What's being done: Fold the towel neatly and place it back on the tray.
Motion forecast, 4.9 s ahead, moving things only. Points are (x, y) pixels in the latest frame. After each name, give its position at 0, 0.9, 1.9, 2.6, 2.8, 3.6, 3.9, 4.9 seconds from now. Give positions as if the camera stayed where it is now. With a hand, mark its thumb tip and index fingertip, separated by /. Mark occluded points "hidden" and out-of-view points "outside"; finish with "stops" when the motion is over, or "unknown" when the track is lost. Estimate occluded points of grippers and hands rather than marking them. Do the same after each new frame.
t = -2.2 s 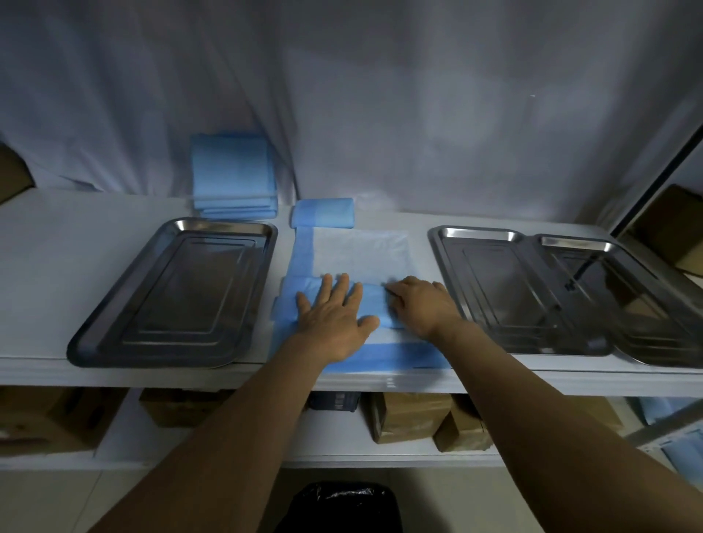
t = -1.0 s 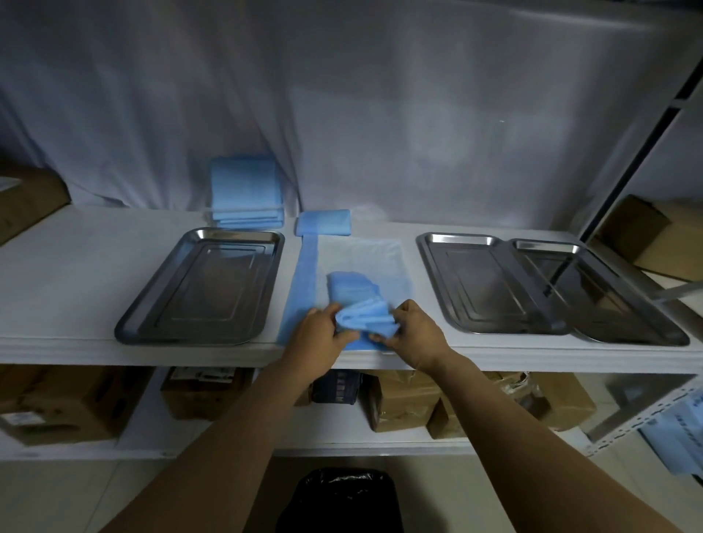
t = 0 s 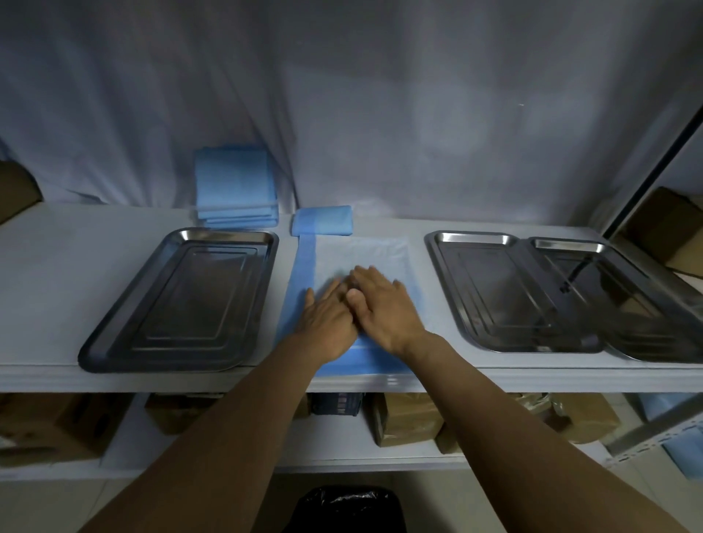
blue disposable pad: (358, 319) (369, 313) (384, 238) (382, 222) stops
blue disposable pad with white lining: (346, 269) (346, 269) (346, 269) (346, 269) (346, 269) (346, 269) (346, 269) (381, 345)
left hand: (362, 308)/(362, 276) (355, 299)/(349, 290) (357, 237)/(357, 233) (368, 223)/(366, 219) (369, 222)/(366, 217) (353, 253)/(353, 251) (381, 335)/(361, 323) (380, 319)/(368, 321)
right hand: (352, 287)/(353, 266) (389, 297)/(407, 304) (393, 243)/(404, 227) (392, 218)/(396, 208) (396, 221)/(399, 218) (406, 245)/(401, 234) (399, 307)/(421, 293) (434, 267)/(447, 287)

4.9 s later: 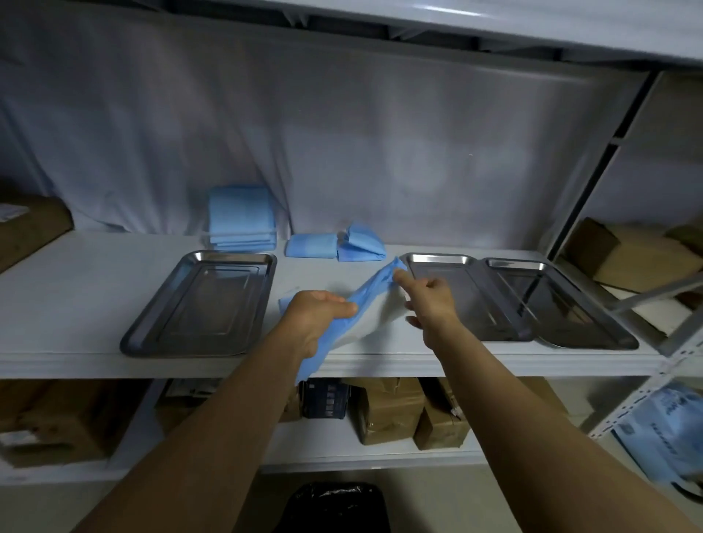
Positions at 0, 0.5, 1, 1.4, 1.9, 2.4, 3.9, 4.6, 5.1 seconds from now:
blue disposable pad with white lining: (354, 316) (360, 311) (364, 323) (360, 307) (344, 297) (342, 315) (312, 325) hidden hidden
left hand: (356, 307)/(346, 307) (363, 283)/(367, 292) (303, 222)/(310, 227) (325, 231)/(329, 227) (300, 245)/(305, 257) (264, 243)/(277, 263) (253, 220)/(256, 200) unknown
right hand: (393, 270)/(405, 285) (381, 278)/(385, 282) (434, 246)/(435, 244) (438, 220)/(425, 221) (452, 170)/(438, 157) (475, 194)/(455, 181) (417, 314)/(422, 285) unknown

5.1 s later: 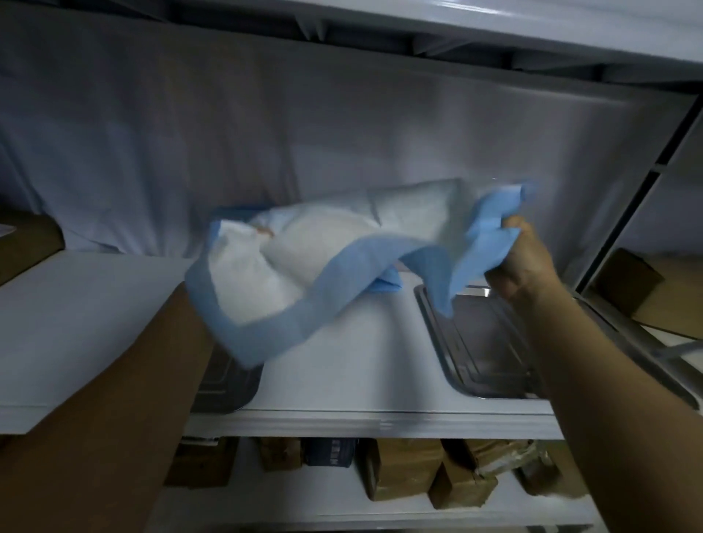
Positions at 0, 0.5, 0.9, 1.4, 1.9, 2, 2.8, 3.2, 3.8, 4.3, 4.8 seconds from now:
blue disposable pad with white lining: hidden (358, 407) (358, 402) (352, 405) (344, 405) (344, 405) (366, 406) (360, 400) (362, 397) (352, 374) (359, 381)

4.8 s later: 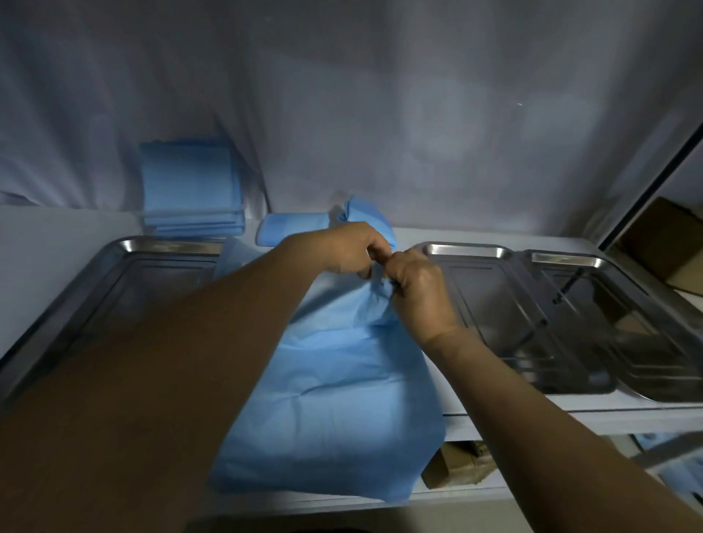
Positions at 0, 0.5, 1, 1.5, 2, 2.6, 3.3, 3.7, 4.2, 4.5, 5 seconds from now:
blue disposable pad with white lining: (341, 374) (330, 374) (365, 367) (360, 368) (358, 371) (346, 369) (338, 367) (340, 369) (350, 366) (348, 369) (341, 386)
left hand: (363, 272)/(391, 265) (355, 238)/(367, 222) (373, 296)/(367, 299) (385, 315)/(383, 306) (358, 297)/(357, 298) (265, 248)/(252, 251) (265, 265)/(246, 245) (264, 257)/(263, 239) (344, 296)/(329, 269) (332, 297)/(325, 278) (242, 406)/(251, 414)
right hand: (394, 283)/(396, 291) (393, 294)/(398, 301) (418, 279)/(416, 290) (428, 267)/(418, 290) (434, 273)/(426, 286) (445, 281)/(443, 287) (425, 283)/(421, 259) (423, 286)/(420, 282) (405, 276)/(400, 243) (387, 300)/(383, 281) (446, 374)/(434, 370)

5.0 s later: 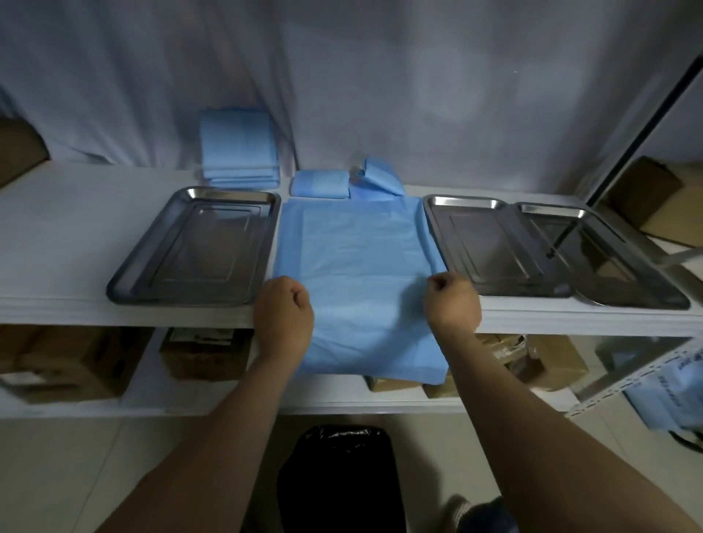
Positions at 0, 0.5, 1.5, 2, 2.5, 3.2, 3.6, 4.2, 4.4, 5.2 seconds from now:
blue disposable pad with white lining: (362, 284) (362, 293) (363, 291) (364, 263) (361, 254) (360, 253) (358, 257) (356, 251) (356, 250) (364, 282)
left hand: (294, 291)/(301, 297) (307, 347)/(307, 337) (264, 329)/(277, 299) (297, 269)/(290, 275) (297, 220)/(291, 223) (366, 247)/(358, 227) (335, 239)/(324, 219) (339, 276)/(334, 248) (339, 294)/(336, 261) (325, 287)/(317, 297)
right hand: (440, 278)/(432, 279) (431, 330)/(435, 340) (476, 328)/(471, 319) (453, 263)/(454, 269) (441, 230)/(439, 241) (375, 245)/(367, 234) (383, 237)/(398, 221) (378, 281)/(384, 257) (393, 298)/(390, 269) (417, 290)/(417, 293)

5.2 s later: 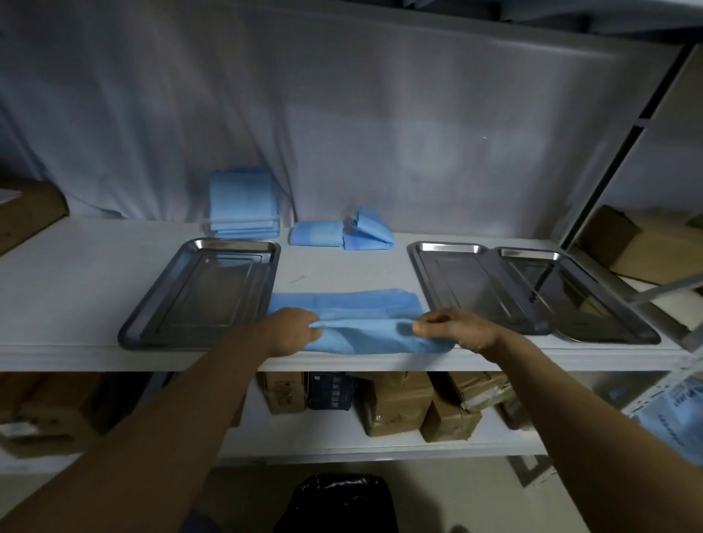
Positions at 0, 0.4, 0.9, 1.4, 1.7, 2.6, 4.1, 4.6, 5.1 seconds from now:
blue disposable pad with white lining: (357, 324) (350, 317) (349, 316) (347, 310) (347, 315) (361, 330) (360, 297) stops
left hand: (322, 330)/(314, 339) (311, 325)/(300, 322) (294, 298)/(295, 292) (349, 306)/(337, 293) (341, 312)/(325, 291) (358, 348)/(354, 322) (341, 292)/(327, 280) (353, 297)/(349, 272) (352, 288)/(348, 274)
right hand: (405, 330)/(405, 333) (423, 307)/(417, 308) (424, 292)/(426, 296) (360, 298)/(355, 283) (377, 302)/(372, 286) (408, 336)/(397, 336) (390, 290)/(390, 307) (344, 287)/(343, 273) (367, 288)/(374, 268)

